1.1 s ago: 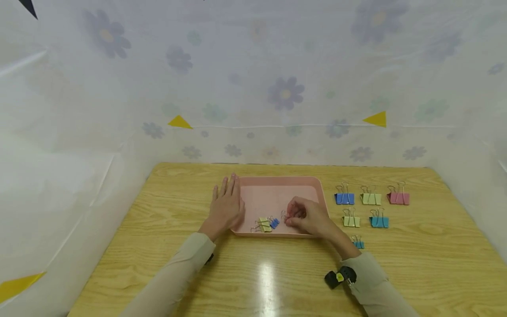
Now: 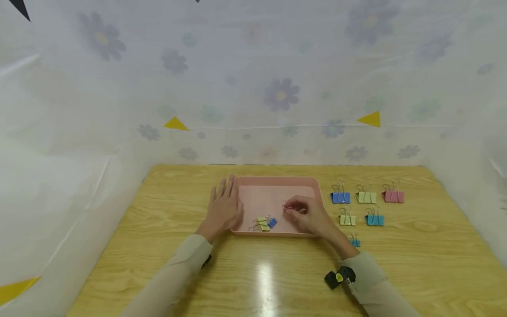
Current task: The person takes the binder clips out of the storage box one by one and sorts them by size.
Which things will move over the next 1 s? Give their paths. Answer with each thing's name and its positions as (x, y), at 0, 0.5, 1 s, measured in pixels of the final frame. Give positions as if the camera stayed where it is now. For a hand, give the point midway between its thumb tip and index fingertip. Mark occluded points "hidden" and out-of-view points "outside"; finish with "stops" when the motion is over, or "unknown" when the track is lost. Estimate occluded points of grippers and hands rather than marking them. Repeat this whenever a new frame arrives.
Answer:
small pink binder clip: (287, 209) (296, 211) (304, 213)
right hand: (287, 210) (298, 212) (306, 214)

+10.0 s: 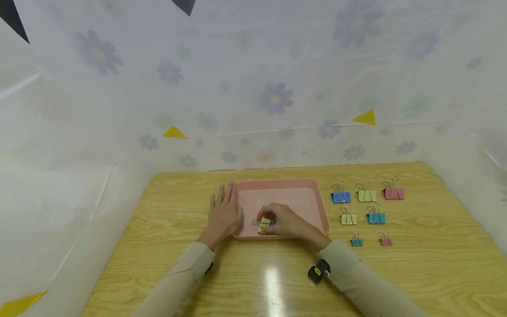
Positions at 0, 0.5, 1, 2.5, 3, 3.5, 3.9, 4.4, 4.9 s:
medium yellow binder clip: (265, 224) (266, 222) (269, 216) (286, 212) (296, 215) (308, 219) (321, 223) (338, 224) (355, 219)
right hand: (261, 228) (264, 225) (266, 220) (284, 212) (294, 216) (307, 219) (323, 221) (341, 222) (359, 217)

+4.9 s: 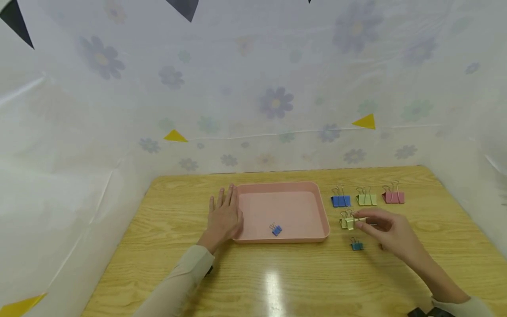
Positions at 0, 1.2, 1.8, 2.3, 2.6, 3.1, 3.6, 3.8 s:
medium yellow binder clip: (354, 223) (391, 217) (400, 219) stops
right hand: (359, 221) (400, 215) (407, 217) (407, 220) (407, 220) (416, 210) (397, 206) (387, 206)

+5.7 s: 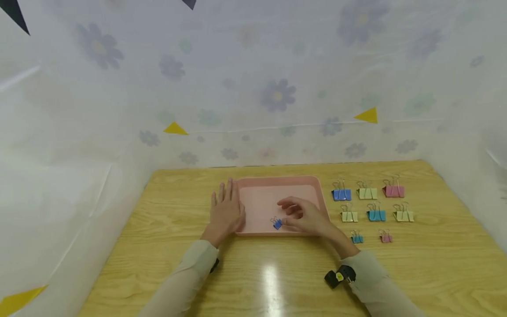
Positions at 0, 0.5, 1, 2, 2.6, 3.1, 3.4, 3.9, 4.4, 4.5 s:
small blue binder clip: (277, 225) (277, 225) (278, 225) (280, 219) (281, 214) (289, 208) (294, 209) (308, 216) (327, 222) (331, 224)
right hand: (283, 212) (278, 223) (279, 227) (282, 220) (282, 214) (289, 209) (295, 209) (309, 217) (330, 222) (336, 224)

